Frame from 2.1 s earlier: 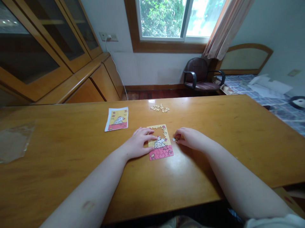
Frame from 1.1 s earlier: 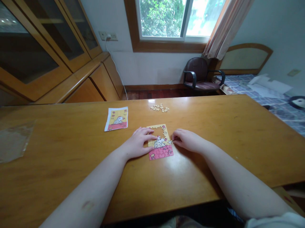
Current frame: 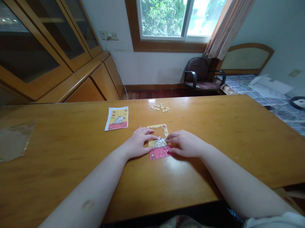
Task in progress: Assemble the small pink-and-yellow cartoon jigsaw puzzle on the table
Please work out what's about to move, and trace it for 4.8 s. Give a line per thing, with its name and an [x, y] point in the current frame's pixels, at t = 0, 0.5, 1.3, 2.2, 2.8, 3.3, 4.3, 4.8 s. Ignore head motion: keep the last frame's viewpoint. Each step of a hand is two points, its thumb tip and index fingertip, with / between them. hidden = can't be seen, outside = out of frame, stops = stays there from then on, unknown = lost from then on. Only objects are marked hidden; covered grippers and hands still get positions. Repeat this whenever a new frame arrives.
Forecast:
bunch of loose yellow jigsaw pieces: [160, 108] [160, 108] [160, 108] [160, 108] [157, 108] [174, 120] [184, 134] [184, 135]
left hand: [154, 147]/[158, 140] [154, 148]/[158, 140] [154, 148]/[158, 140] [153, 143]/[157, 137] [151, 137]/[153, 135] [150, 136]/[153, 134] [148, 131]/[149, 132] [155, 145]/[158, 146]
right hand: [170, 152]/[165, 145] [167, 153]/[162, 142] [168, 144]/[164, 138] [169, 130]/[170, 123] [149, 106]/[155, 98] [165, 119]/[165, 111] [188, 121]/[184, 118] [182, 131]/[179, 132]

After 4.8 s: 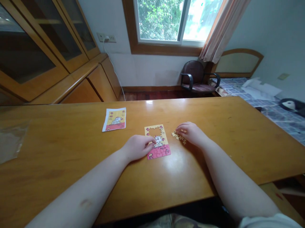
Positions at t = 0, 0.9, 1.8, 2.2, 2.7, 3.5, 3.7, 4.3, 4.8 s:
right hand: [179, 132]/[176, 132] [189, 137]/[183, 137] [191, 130]/[188, 127] [192, 133]/[186, 133] [191, 133]/[186, 132] [180, 129]/[179, 122] [182, 134]/[178, 131] [187, 127]/[184, 127] [184, 127]/[185, 124]

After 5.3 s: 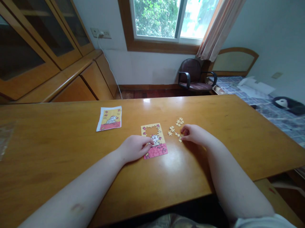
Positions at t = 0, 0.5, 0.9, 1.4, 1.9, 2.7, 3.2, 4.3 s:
bunch of loose yellow jigsaw pieces: [178, 129] [177, 130] [176, 130] [175, 131] [180, 122] stops
yellow jigsaw piece: hidden hidden [168, 127] [168, 127] [166, 126] [151, 138] [150, 137] [149, 137]
left hand: [150, 145]/[153, 146] [149, 145]/[153, 146] [149, 145]/[153, 145] [149, 144]/[152, 145] [142, 132]/[143, 133] [144, 139]/[146, 132] [143, 141]/[144, 135] [142, 141]/[146, 139]
right hand: [183, 140]/[183, 135] [175, 131]/[169, 131] [173, 131]/[170, 132] [173, 126]/[169, 123] [167, 127]/[169, 128] [152, 140]/[152, 140] [153, 146]/[153, 143] [152, 147]/[152, 141]

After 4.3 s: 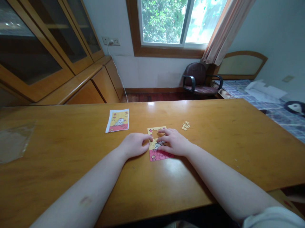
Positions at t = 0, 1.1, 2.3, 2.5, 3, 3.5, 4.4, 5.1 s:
yellow jigsaw piece: hidden [180, 134] [165, 138] [166, 137] [166, 140] [163, 136] [164, 135] hidden
right hand: [158, 149]/[158, 144] [181, 133]/[179, 133] [167, 139]/[166, 140] [166, 138]/[167, 138] [169, 141]/[167, 142] [169, 141]/[165, 139] [171, 136]/[166, 134] [184, 138]/[178, 138]

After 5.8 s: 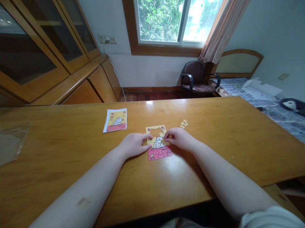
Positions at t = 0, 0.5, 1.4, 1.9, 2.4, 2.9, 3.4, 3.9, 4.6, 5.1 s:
yellow jigsaw piece: [164, 138] [160, 136] [156, 136] [155, 136] [155, 136] hidden hidden hidden hidden hidden
yellow jigsaw piece: [182, 143] [182, 143] [182, 143] [182, 143] [182, 143] [182, 143] [180, 141] [177, 141] [166, 138] [161, 140]
left hand: [151, 145]/[152, 139] [151, 145]/[152, 140] [151, 145]/[152, 139] [151, 145]/[152, 139] [151, 145]/[152, 139] [152, 146]/[152, 140] [151, 141]/[151, 139] [150, 140]/[151, 138] [150, 138]/[150, 137] [150, 141]/[149, 135]
right hand: [166, 140]/[164, 141] [161, 142]/[162, 143] [159, 143]/[157, 138] [159, 143]/[157, 136] [176, 131]/[176, 132] [185, 143]/[183, 141] [184, 146]/[179, 143] [182, 144]/[177, 143] [167, 143]/[165, 139] [161, 145]/[162, 143]

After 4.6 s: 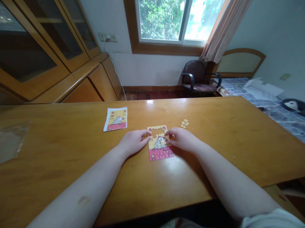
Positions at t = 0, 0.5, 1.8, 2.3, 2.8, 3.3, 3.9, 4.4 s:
yellow jigsaw piece: [166, 137] [161, 140] [156, 135] [154, 135] [154, 134] [155, 134] [155, 134] hidden
right hand: [167, 142]/[165, 138] [162, 144]/[162, 142] [157, 142]/[155, 138] [156, 144]/[153, 136] [155, 145]/[152, 136] [158, 140]/[157, 134] [180, 126]/[178, 127] [175, 136]/[176, 136]

